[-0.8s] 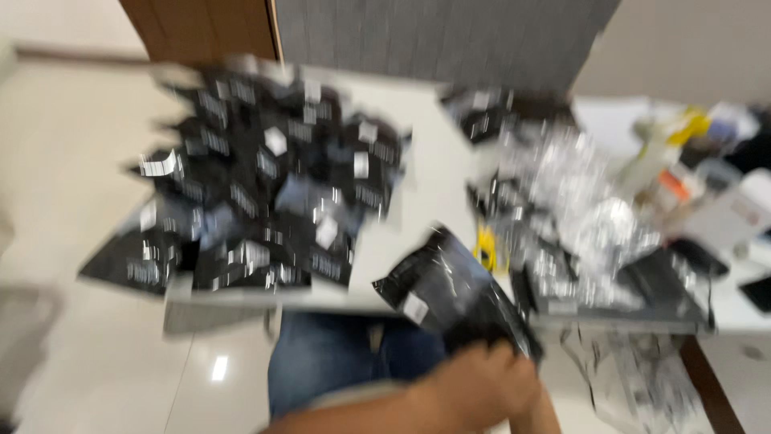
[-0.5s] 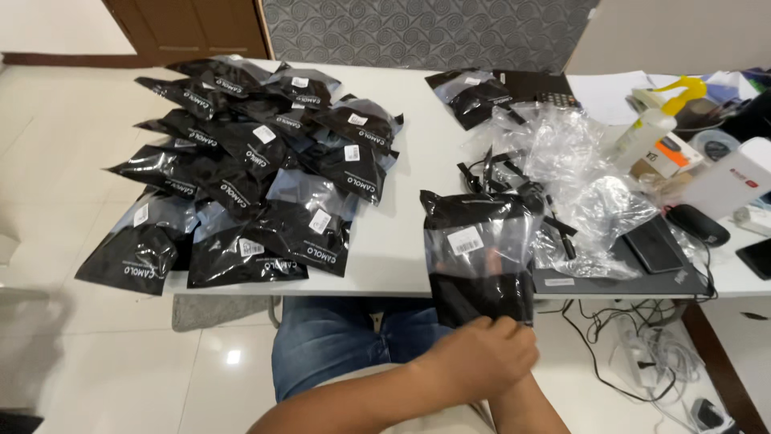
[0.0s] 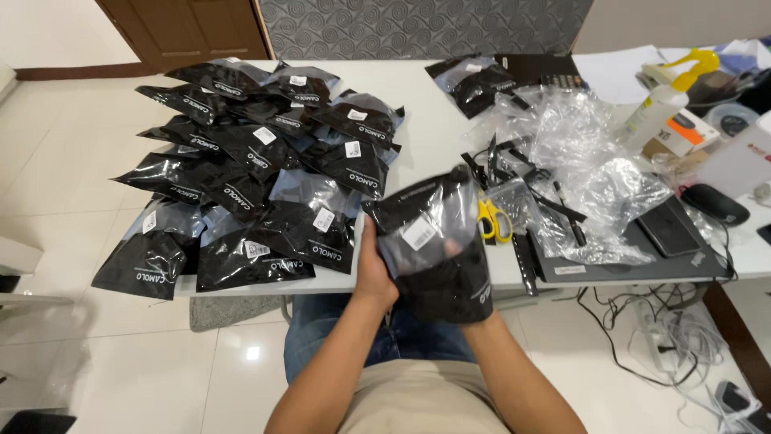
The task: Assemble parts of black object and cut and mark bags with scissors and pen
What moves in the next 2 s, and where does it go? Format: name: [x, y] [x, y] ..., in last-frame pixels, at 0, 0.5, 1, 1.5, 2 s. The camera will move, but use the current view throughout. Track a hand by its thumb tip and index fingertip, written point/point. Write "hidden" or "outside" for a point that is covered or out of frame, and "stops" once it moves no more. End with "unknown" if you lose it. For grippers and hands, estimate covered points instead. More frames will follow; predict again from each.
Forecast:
black CAMOLO pouch with clear window: [431, 247] [426, 221] [332, 163] [343, 155] [336, 146]
left hand: [370, 214]/[396, 206] [384, 205]/[382, 194] [269, 165]/[290, 161] [292, 171]/[302, 163] [298, 174]/[300, 161]
right hand: [459, 269]/[458, 261] [429, 233]/[423, 222] [442, 221]/[432, 214] [442, 224]/[435, 216] [451, 222]/[441, 218]

